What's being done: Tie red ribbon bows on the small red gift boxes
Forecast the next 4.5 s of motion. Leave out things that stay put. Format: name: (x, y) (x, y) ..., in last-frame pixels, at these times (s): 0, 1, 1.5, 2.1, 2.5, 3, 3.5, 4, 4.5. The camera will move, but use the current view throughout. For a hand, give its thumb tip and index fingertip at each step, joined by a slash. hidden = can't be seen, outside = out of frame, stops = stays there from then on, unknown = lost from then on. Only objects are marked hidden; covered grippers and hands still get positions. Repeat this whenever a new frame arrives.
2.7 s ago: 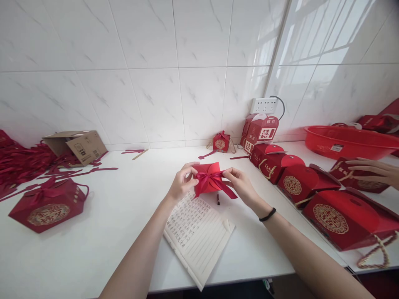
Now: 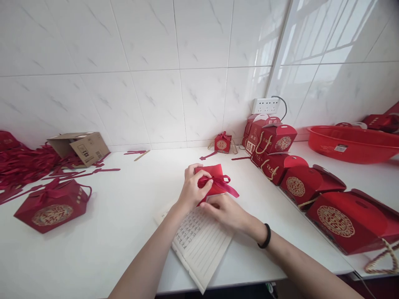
left hand: (209, 180)/(210, 180) (209, 181)/(211, 182) (209, 181)/(211, 182) (208, 180)/(211, 181) (210, 181)/(212, 183) (210, 181)/(212, 183) (214, 184)/(216, 186) (214, 182)/(216, 184) (212, 181)/(214, 183)
right hand: (204, 204)/(217, 216) (194, 212)/(194, 230) (195, 227)/(197, 243) (220, 186)/(220, 186) (222, 180)/(221, 181) (225, 182)/(222, 183) (225, 180)/(226, 184) (228, 180)/(226, 177) (222, 180)/(229, 187)

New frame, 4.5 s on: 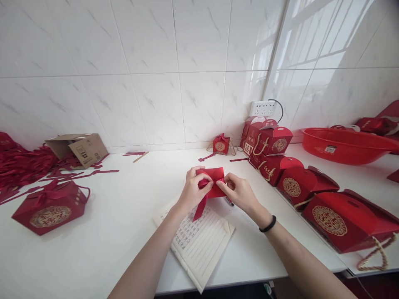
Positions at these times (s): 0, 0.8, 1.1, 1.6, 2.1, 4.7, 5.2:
small red gift box with ribbon bow: (212, 183) (212, 180) (211, 180) (211, 179) (213, 180) outside hidden
clear pen with black cap: (229, 201) (229, 201) (229, 201) (229, 201) (229, 201) hidden (228, 189)
left hand: (211, 182)/(212, 184) (203, 177)/(199, 184) (200, 175)/(198, 180) (199, 172)/(197, 180) (217, 193)/(217, 168) outside outside
right hand: (220, 181)/(227, 188) (222, 175)/(227, 185) stops

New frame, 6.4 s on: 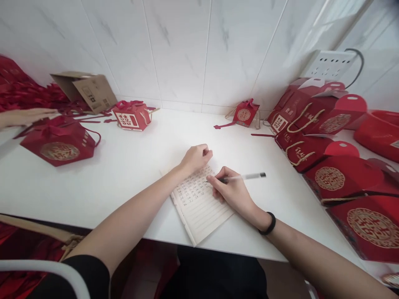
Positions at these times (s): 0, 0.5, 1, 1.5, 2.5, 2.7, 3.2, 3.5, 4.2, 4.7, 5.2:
small red gift box with ribbon and cord handle: (59, 141) (59, 141) (59, 141) (59, 141) (58, 146) (65, 150) (181, 131) (239, 148) (223, 145) stops
clear pen with black cap: (242, 177) (243, 182) (241, 183) (243, 179) (254, 163) (251, 163) (240, 163) (265, 159) (265, 166) (266, 164) (271, 160)
left hand: (212, 152)/(206, 158) (213, 157)/(209, 161) (213, 157)/(210, 162) (213, 158)/(208, 162) (102, 126)/(76, 108) (74, 133)/(28, 120) (170, 146)/(170, 110) (226, 160)/(239, 132) (220, 144)/(213, 123) (211, 135)/(208, 140) (213, 144)/(204, 145)
right hand: (207, 177)/(218, 182) (214, 182)/(229, 189) (214, 183)/(229, 188) (216, 178)/(231, 185) (233, 153)/(232, 163) (231, 155)/(230, 164) (234, 152)/(235, 154) (253, 141)/(244, 149) (243, 143)/(243, 154) (244, 143)/(245, 154) (245, 144)/(247, 154)

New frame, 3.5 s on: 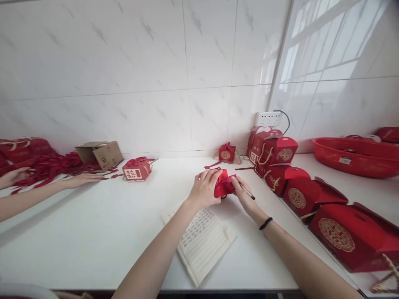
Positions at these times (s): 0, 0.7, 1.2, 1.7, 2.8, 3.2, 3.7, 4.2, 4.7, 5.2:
small red gift box with ribbon and cord handle: (223, 184) (210, 184) (210, 186) (210, 187) (211, 189) (209, 188) stops
clear pen with black cap: (246, 190) (241, 196) (243, 194) (245, 190) (243, 196) (242, 197) (240, 196) (243, 195) stops
left hand: (218, 196)/(221, 172) (209, 183)/(201, 168) (201, 177)/(200, 181) (204, 184)/(198, 186) (211, 192)/(212, 189) (209, 186)/(209, 188) (208, 182)/(207, 185) (209, 183)/(209, 185) (209, 183)/(209, 185) (204, 180)/(204, 183)
right hand: (232, 177)/(229, 184) (225, 180)/(228, 188) (225, 180)/(230, 188) (226, 180)/(232, 188) (222, 184)/(227, 191) (221, 185)/(226, 191) (218, 188)/(226, 195) (223, 195)/(230, 197) (227, 199)/(233, 198) (226, 192)/(235, 197)

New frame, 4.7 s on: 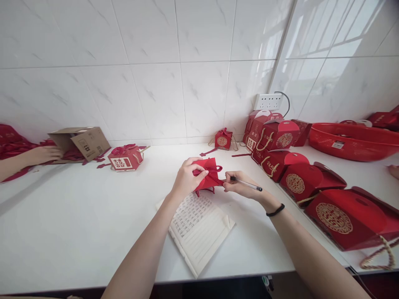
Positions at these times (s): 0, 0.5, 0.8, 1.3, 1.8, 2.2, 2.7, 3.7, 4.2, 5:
small red gift box with ribbon and cord handle: (207, 175) (205, 176) (206, 177) (207, 176) (204, 175) (206, 173) (204, 175) (185, 234) (189, 237) (186, 245)
clear pen with black cap: (246, 184) (247, 184) (237, 189) (237, 199) stops
left hand: (206, 172)/(206, 175) (201, 169)/(200, 172) (205, 177)/(203, 172) (203, 175)/(201, 170) (202, 174)/(187, 182) (172, 160)/(170, 166) (151, 153)/(149, 160) (186, 254)/(182, 191) (194, 236)/(185, 200) (168, 224)/(164, 229)
right hand: (224, 188)/(231, 187) (224, 181)/(233, 186) (238, 180)/(230, 178) (218, 175)/(220, 183) (220, 172)/(222, 181) (240, 160)/(244, 169) (252, 148)/(256, 158) (194, 219)/(199, 204) (194, 232)/(199, 215) (203, 237)/(210, 227)

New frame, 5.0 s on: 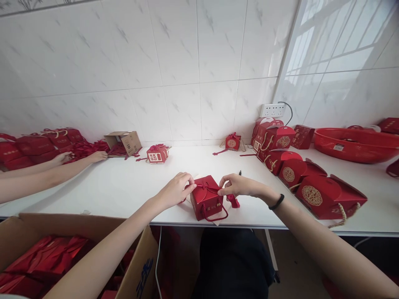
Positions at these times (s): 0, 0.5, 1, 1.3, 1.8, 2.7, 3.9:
small red gift box with ribbon and cord handle: (206, 198) (206, 198) (210, 195) (211, 200) (212, 205) stops
left hand: (196, 184)/(193, 189) (194, 177)/(197, 177) (196, 183)/(196, 182) (197, 175)/(194, 176) (192, 183)/(192, 183) (201, 201)/(198, 213) (198, 194)/(194, 204)
right hand: (216, 193)/(221, 191) (221, 192)/(223, 193) (234, 187)/(234, 189) (234, 191)/(234, 192) (238, 194)/(239, 197) (220, 189)/(225, 197) (224, 192)/(234, 199)

